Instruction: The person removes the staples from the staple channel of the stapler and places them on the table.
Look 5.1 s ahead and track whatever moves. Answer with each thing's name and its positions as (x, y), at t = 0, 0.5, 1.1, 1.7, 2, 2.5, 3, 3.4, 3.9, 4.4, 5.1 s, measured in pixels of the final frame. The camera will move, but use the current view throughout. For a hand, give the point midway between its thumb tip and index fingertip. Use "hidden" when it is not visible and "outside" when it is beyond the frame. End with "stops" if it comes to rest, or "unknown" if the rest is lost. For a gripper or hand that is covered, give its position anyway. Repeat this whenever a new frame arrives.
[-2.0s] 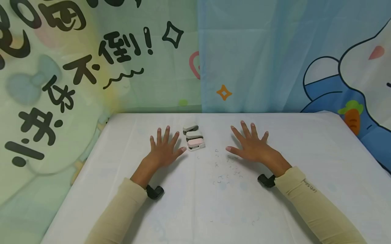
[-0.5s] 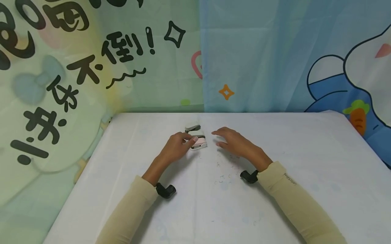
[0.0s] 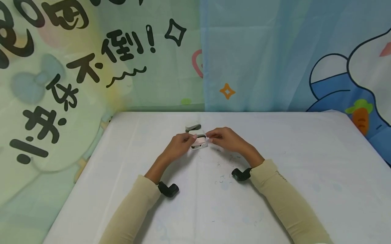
pink mini stapler: (200, 142) (199, 143) (201, 147) (200, 149) (200, 149) (202, 149) (205, 148) (206, 150) (207, 151) (207, 151) (199, 152)
left hand: (204, 137) (207, 144) (209, 149) (209, 152) stops
right hand: (216, 137) (213, 139) (213, 145) (210, 150) (212, 148) (212, 144) (214, 144) (215, 144) (221, 147) (218, 148) (211, 149)

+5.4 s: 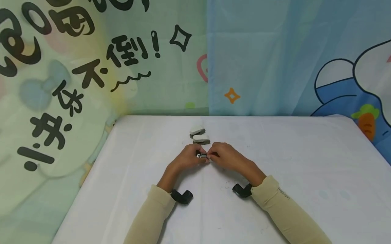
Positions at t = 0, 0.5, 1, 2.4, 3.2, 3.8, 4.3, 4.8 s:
pink mini stapler: (204, 157) (203, 156) (203, 156) (213, 155) stops
small strip of silver staples: hidden hidden hidden (220, 138) (232, 137) stops
right hand: (215, 155) (215, 156) (215, 156) (230, 139) (242, 137) (242, 140) (243, 132) (231, 150)

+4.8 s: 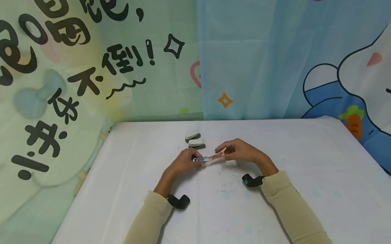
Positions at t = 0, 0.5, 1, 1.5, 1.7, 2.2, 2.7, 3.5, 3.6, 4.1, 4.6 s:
pink mini stapler: (210, 159) (209, 160) (221, 157) (244, 145) (248, 141) (257, 140) (257, 139) (249, 140) stops
left hand: (211, 160) (212, 160) (224, 158) (243, 149) (246, 144) (254, 143) (252, 142) (229, 137) (223, 137) (203, 139) (201, 142)
right hand: (226, 153) (227, 151) (236, 141) (257, 133) (262, 130) (270, 129) (271, 127) (236, 129) (229, 130) (210, 137) (206, 139)

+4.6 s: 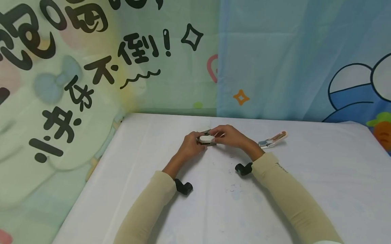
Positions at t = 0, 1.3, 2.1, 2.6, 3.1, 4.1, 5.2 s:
white and gray mini stapler: (206, 140) (214, 154) (217, 159) (221, 157) (225, 160) (225, 160) (216, 162)
left hand: (212, 140) (220, 156) (221, 160) (222, 160) stops
right hand: (218, 137) (221, 156) (226, 157) (227, 153) (237, 157) (236, 146) (225, 160)

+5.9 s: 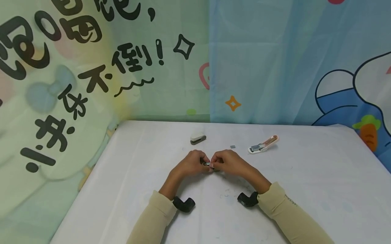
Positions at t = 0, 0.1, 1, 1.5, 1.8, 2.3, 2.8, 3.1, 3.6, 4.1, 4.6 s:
white and gray mini stapler: (210, 166) (210, 166) (216, 165) (218, 164) (218, 164) (218, 164) (219, 164) (219, 164) (217, 164) (219, 164) (231, 164)
small strip of silver staples: hidden hidden (212, 155) (226, 146) (228, 149) (226, 154) stops
left hand: (217, 166) (217, 166) (216, 166) (216, 166) (216, 165) (216, 165) (216, 165) (216, 165) (216, 165) (217, 166) (229, 167)
right hand: (219, 164) (218, 164) (222, 154) (236, 147) (238, 149) (236, 153) (237, 153) (236, 151) (234, 152) (235, 158) (246, 157)

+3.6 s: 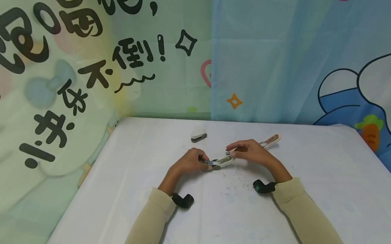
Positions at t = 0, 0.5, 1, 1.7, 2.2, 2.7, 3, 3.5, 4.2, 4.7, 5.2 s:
white and gray mini stapler: (219, 163) (220, 163) (230, 164) (259, 161) (267, 157) (268, 159) (268, 158) (269, 159) (262, 159) stops
left hand: (217, 164) (218, 164) (230, 166) (256, 166) (262, 160) (264, 161) (264, 161) (264, 161) (247, 141) (217, 127) (203, 129)
right hand: (236, 150) (237, 157) (247, 156) (274, 152) (282, 150) (284, 151) (284, 152) (283, 152) (273, 131) (236, 134) (214, 125)

